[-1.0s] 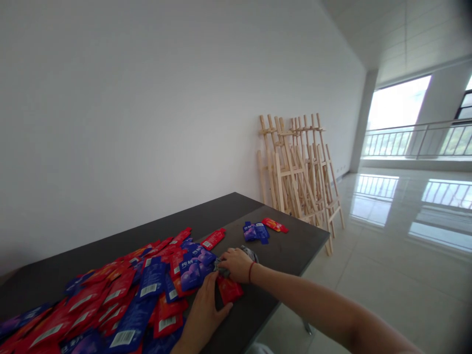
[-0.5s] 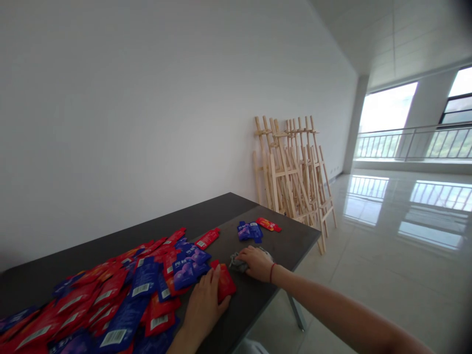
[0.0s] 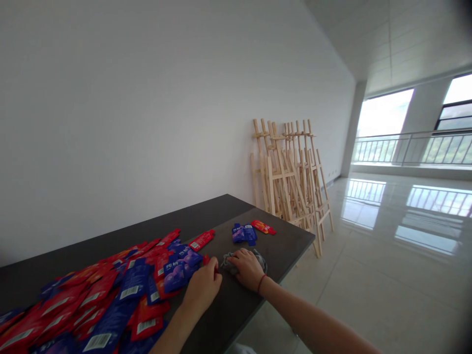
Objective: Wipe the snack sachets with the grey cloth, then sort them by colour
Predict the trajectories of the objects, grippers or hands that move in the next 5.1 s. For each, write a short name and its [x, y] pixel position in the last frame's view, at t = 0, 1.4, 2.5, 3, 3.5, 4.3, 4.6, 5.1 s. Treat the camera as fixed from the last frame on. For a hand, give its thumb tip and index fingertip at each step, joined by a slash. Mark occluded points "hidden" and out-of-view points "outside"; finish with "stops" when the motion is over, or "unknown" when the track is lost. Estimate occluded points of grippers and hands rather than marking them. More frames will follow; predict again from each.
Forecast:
grey cloth: [245, 261] [228, 260] [227, 277] [229, 258] [257, 253] [260, 253] [260, 253] [249, 262]
red snack sachet: [209, 263] [207, 292] [202, 280] [208, 290] [218, 282] [162, 298] [130, 307] [130, 307]
blue snack sachet: [239, 233] [239, 233] [239, 233] [239, 233] [239, 233] [220, 253] [211, 281] [217, 281]
left hand: [214, 276]/[219, 271] [209, 296]/[198, 271] [208, 303]/[202, 269] [207, 304]/[206, 271] [215, 303]/[222, 278] [132, 284]/[142, 283] [184, 291]/[186, 286] [216, 302]/[221, 287]
right hand: [235, 273]/[228, 261] [209, 280]/[206, 274] [215, 302]/[206, 298] [208, 269]/[207, 268] [253, 268]/[244, 256] [218, 271]/[220, 260] [214, 293]/[214, 276] [228, 273]/[222, 267]

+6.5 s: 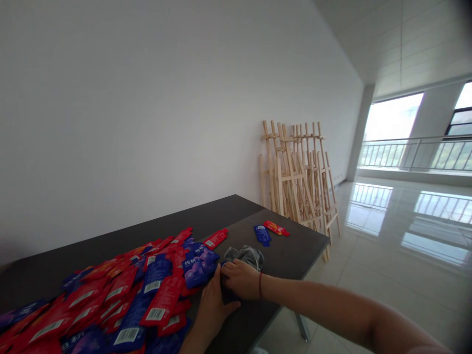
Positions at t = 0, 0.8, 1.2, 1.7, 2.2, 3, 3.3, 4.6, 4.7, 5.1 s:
grey cloth: [245, 259] [249, 252] [260, 268] [270, 258] [262, 264] [247, 264] [251, 269] [280, 246] [281, 245] [269, 252]
blue snack sachet: [227, 290] [233, 282] [231, 280] [241, 266] [229, 290] [227, 292] [223, 283] [231, 283] [231, 283] [196, 284]
blue snack sachet: [263, 235] [263, 235] [263, 235] [263, 235] [263, 235] [263, 235] [263, 235] [255, 232] [255, 232] [235, 272]
left hand: [232, 304]/[220, 267] [233, 305]/[219, 267] [233, 303]/[223, 267] [244, 279]/[237, 256] [225, 300]/[225, 296] [226, 311]/[229, 313] [225, 311]/[227, 312] [238, 299]/[230, 278] [236, 300]/[230, 278] [194, 292]/[209, 271]
right hand: [227, 292]/[226, 287] [229, 267]/[224, 267] [252, 297]/[237, 297] [249, 271]/[243, 270] [243, 277]/[233, 272] [225, 287]/[221, 286] [238, 305]/[227, 305] unknown

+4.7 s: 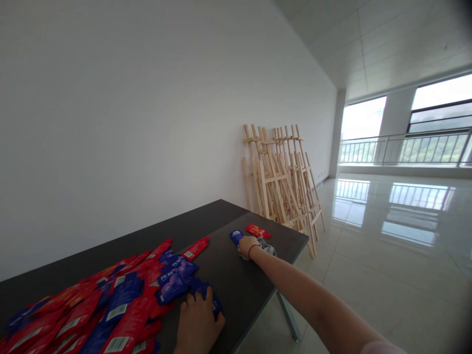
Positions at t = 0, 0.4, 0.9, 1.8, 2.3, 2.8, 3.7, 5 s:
grey cloth: [263, 249] [250, 258] [244, 261] [242, 266] [240, 286] [233, 268] [240, 268] [247, 276]
blue snack sachet: [207, 297] [168, 304] [111, 313] [103, 333] stops
blue snack sachet: [237, 238] [215, 283] [211, 294] [211, 300] [210, 296] [214, 305] [214, 303] [211, 301]
left hand: [213, 315]/[209, 291] [165, 313]/[184, 286] [126, 325]/[127, 317] [205, 307]/[201, 299] [212, 326]/[204, 283] [216, 322]/[201, 284] stops
right hand: [235, 250]/[236, 245] [233, 282]/[224, 282] [230, 291]/[221, 290] [221, 281]/[216, 273] [219, 323]/[212, 319] [207, 286]/[209, 286] [214, 284]/[213, 284] [224, 305]/[216, 302]

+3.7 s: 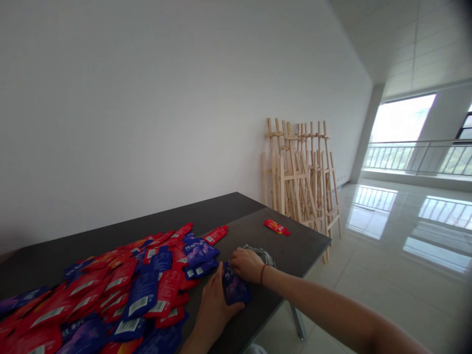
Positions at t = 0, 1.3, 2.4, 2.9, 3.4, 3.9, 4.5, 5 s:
grey cloth: [258, 258] [267, 267] [268, 262] [274, 260] [265, 263] [248, 253] [259, 260] [251, 257]
blue snack sachet: [235, 285] [232, 283] [236, 284] [237, 267] [229, 277] stops
left hand: [236, 306]/[221, 265] [236, 305]/[221, 265] [238, 305]/[227, 268] [239, 278]/[233, 254] [229, 289]/[220, 263] [233, 299]/[220, 263] stops
right hand: [232, 269]/[231, 269] [244, 289]/[236, 285] [248, 279]/[241, 277] [250, 274]/[238, 266] [245, 281]/[237, 276] [224, 266]/[223, 265] [242, 283]/[234, 281] [231, 280]/[225, 278]

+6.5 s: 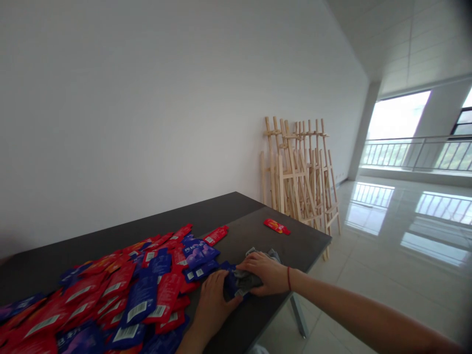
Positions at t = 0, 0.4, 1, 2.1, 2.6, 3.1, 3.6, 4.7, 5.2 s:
grey cloth: [256, 268] [257, 263] [263, 261] [271, 243] [271, 237] [271, 256] [256, 277] [255, 264] [260, 268]
blue snack sachet: [232, 281] [233, 282] [235, 282] [237, 284] [230, 274] [193, 263] [159, 277] [157, 292] [157, 292]
red and orange snack sachet: [277, 227] [277, 227] [277, 227] [277, 227] [275, 226] [248, 250] [227, 291] [235, 299] [231, 285]
left hand: [236, 299]/[229, 274] [236, 298]/[221, 263] [236, 300]/[222, 263] [237, 304]/[228, 269] [235, 303]/[239, 288] [185, 287]/[197, 262] [152, 277]/[152, 258] [234, 322]/[233, 301] [232, 291]/[229, 274]
right hand: [252, 296]/[237, 271] [249, 282]/[236, 276] [259, 282]/[244, 275] [266, 250]/[263, 227] [260, 233]/[262, 229] [259, 266]/[249, 252] [251, 307]/[230, 295] [238, 287]/[232, 267] [243, 290]/[233, 282]

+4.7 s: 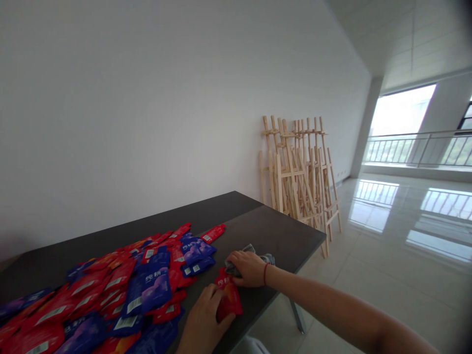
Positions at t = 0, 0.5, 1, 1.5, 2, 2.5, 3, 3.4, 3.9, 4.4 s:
red and orange snack sachet: [229, 293] [225, 280] [225, 280] [229, 283] [226, 279] [228, 282] [225, 280] [226, 283] stops
left hand: [227, 315]/[227, 296] [226, 286]/[224, 270] [227, 296]/[219, 266] [228, 295]/[216, 264] [228, 299]/[218, 264] stops
right hand: [233, 282]/[228, 263] [237, 285]/[228, 278] [237, 295]/[224, 289] [228, 278]/[220, 273] [247, 298]/[231, 298] [231, 277]/[223, 270] [242, 296]/[226, 293] [238, 289]/[224, 283] [226, 278]/[217, 274] [251, 290]/[236, 287]

